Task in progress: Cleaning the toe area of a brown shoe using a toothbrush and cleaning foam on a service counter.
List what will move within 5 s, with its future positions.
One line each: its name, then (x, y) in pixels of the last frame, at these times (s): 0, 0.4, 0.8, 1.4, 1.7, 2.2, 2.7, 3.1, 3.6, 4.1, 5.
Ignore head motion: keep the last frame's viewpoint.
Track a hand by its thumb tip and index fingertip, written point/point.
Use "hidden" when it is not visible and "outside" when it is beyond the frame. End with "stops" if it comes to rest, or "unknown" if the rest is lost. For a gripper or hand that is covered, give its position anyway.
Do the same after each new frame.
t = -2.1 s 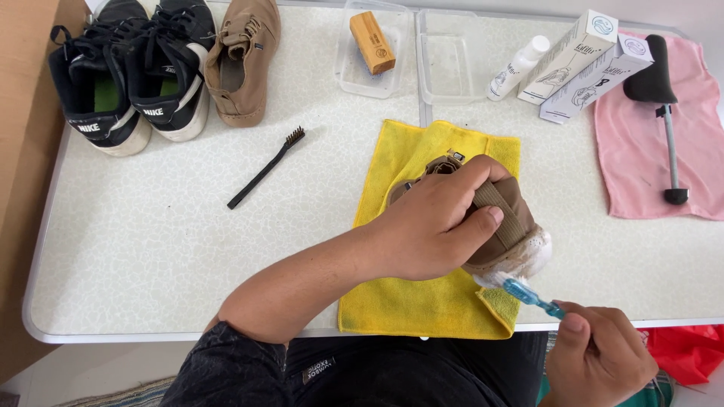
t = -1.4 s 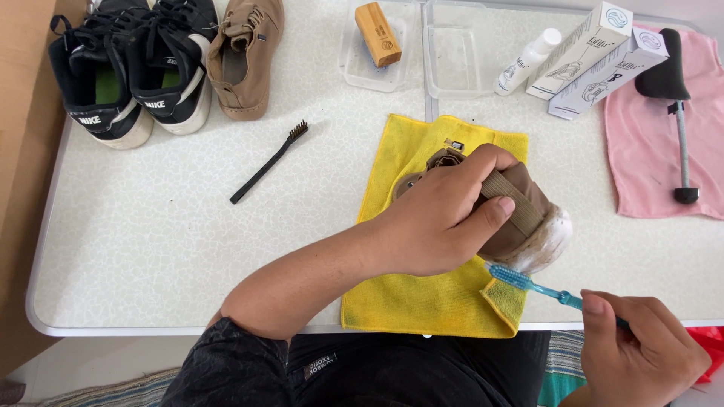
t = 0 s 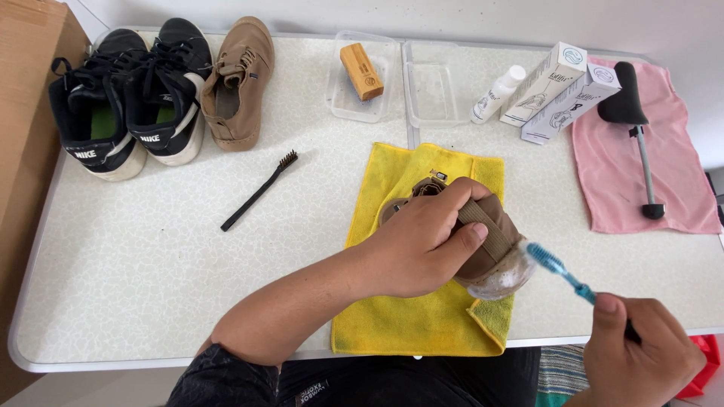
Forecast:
brown canvas shoe: (484, 240) (489, 241) (485, 238) (472, 215) (415, 169) (322, 128) (390, 152) (464, 211) (428, 229) (429, 233) (427, 222)
blue toothbrush: (580, 288) (552, 309) (582, 286) (592, 265) (521, 203) (453, 159) (393, 122) stops
yellow microfiber cloth: (419, 305) (419, 305) (419, 305) (419, 305) (419, 305) (419, 305) (419, 305) (434, 288) (430, 271) (432, 261) (433, 311)
left hand: (478, 227)/(486, 201) (483, 234)/(491, 209) (480, 223)/(489, 201) (460, 201)/(467, 180) (389, 155)/(398, 135) (279, 119)/(286, 88) (362, 138)/(365, 115) (477, 210)/(473, 185) (493, 271)/(500, 257) (490, 275)/(494, 265) (492, 245)/(495, 233)
right hand: (603, 288)/(599, 306) (575, 304)/(575, 310) (609, 287)/(605, 308) (611, 275)/(581, 275) (528, 241)/(538, 226) (432, 135)/(432, 142) (474, 183)/(485, 159) (481, 319)/(502, 284) (520, 324)/(519, 341) (509, 302)/(486, 291) (486, 295)/(509, 278)

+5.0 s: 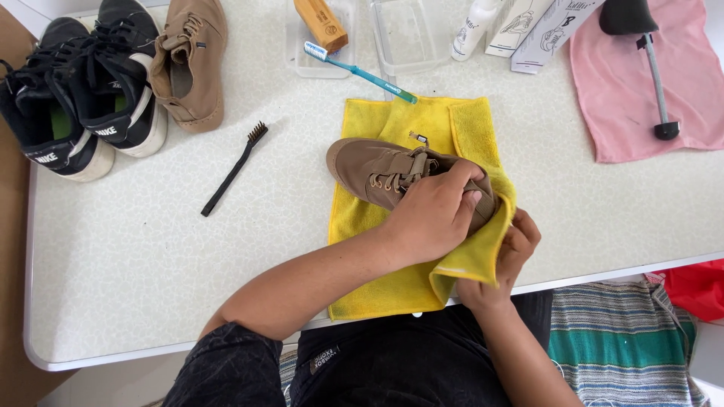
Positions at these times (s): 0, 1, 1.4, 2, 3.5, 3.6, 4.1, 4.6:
brown canvas shoe: (405, 179) (404, 171) (402, 171) (399, 170) (372, 175) (372, 175) (390, 204) (400, 169)
yellow microfiber cloth: (407, 271) (407, 256) (397, 263) (388, 265) (451, 228) stops
left hand: (475, 193)/(479, 181) (465, 176)/(474, 164) (468, 180)/(476, 166) (468, 174)/(476, 160) (436, 217)/(431, 218) (419, 200)/(412, 196) (403, 201)/(404, 192) (420, 218)/(423, 201)
right hand: (475, 246)/(499, 226) (522, 229)/(519, 185) (457, 220)/(501, 188) (462, 245)/(481, 237) (621, 247)/(590, 257) (578, 243)/(558, 251) (442, 235)/(456, 223) (450, 221)/(454, 222)

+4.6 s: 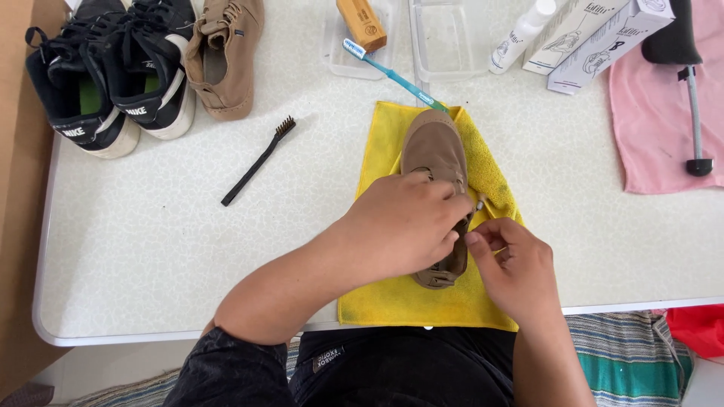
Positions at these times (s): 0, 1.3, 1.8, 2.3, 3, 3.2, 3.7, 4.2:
brown canvas shoe: (437, 181) (416, 158) stops
white and purple shoe care box: (609, 47) (581, 234) (522, 261) (610, 336) (551, 334) (505, 137) (559, 131) (559, 131)
white spray bottle: hidden hidden hidden hidden hidden (659, 299) (608, 280) (584, 269)
left hand: (451, 233)/(453, 215) (509, 290)/(536, 175) (531, 295)/(553, 210) (567, 225)/(563, 223) (453, 396)/(505, 406) (484, 225)/(445, 164) (493, 169)/(526, 129) (496, 185)/(534, 156)
right hand: (474, 236)/(478, 238) (678, 240)/(669, 192) (604, 233)/(536, 210) (621, 249)/(599, 229) (682, 259)/(665, 230) (699, 270)/(696, 255) (694, 258)/(647, 245) (596, 199)/(626, 180)

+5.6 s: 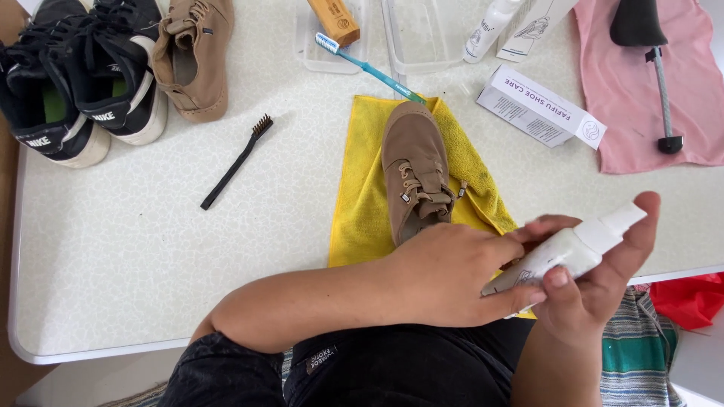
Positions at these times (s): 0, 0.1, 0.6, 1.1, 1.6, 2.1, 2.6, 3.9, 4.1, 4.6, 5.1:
brown canvas shoe: (415, 175) (415, 175) (415, 175) (417, 188) (421, 201) (419, 201) (420, 203) (422, 219) stops
white spray bottle: (560, 258) (577, 259) (486, 262) (475, 266) (469, 241) (458, 236) (460, 269) (546, 229) (516, 243) (484, 287) (508, 236)
left hand: (541, 293)/(526, 256) (522, 257)/(512, 236) (411, 169)/(430, 172) (444, 223)/(452, 188) (437, 184)/(446, 175) (438, 185)/(443, 175) (435, 184)/(435, 188) (511, 286)/(531, 199) (449, 188)/(470, 146) (417, 173)/(454, 138) (402, 172)/(448, 134)
right hand: (551, 269)/(651, 205) (541, 259)/(640, 214) (471, 264)/(482, 230) (466, 271)/(474, 234) (473, 244)/(447, 232) (468, 238)/(436, 231) (464, 259)/(433, 263) (498, 247)/(564, 191) (485, 253)/(551, 214) (479, 287)/(496, 221) (488, 235)/(514, 188)

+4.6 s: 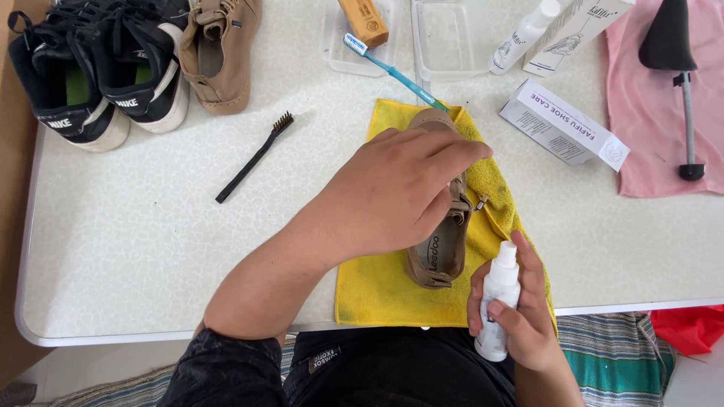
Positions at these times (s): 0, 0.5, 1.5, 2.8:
white spray bottle: (498, 303) (524, 252) (464, 148) (525, 174)
left hand: (442, 184)/(483, 152) (429, 183)/(479, 148) (390, 229)/(465, 209) (387, 240)/(470, 218)
right hand: (492, 302)/(514, 237) (503, 249)/(534, 204) (476, 182)/(435, 121) (498, 169)/(495, 126)

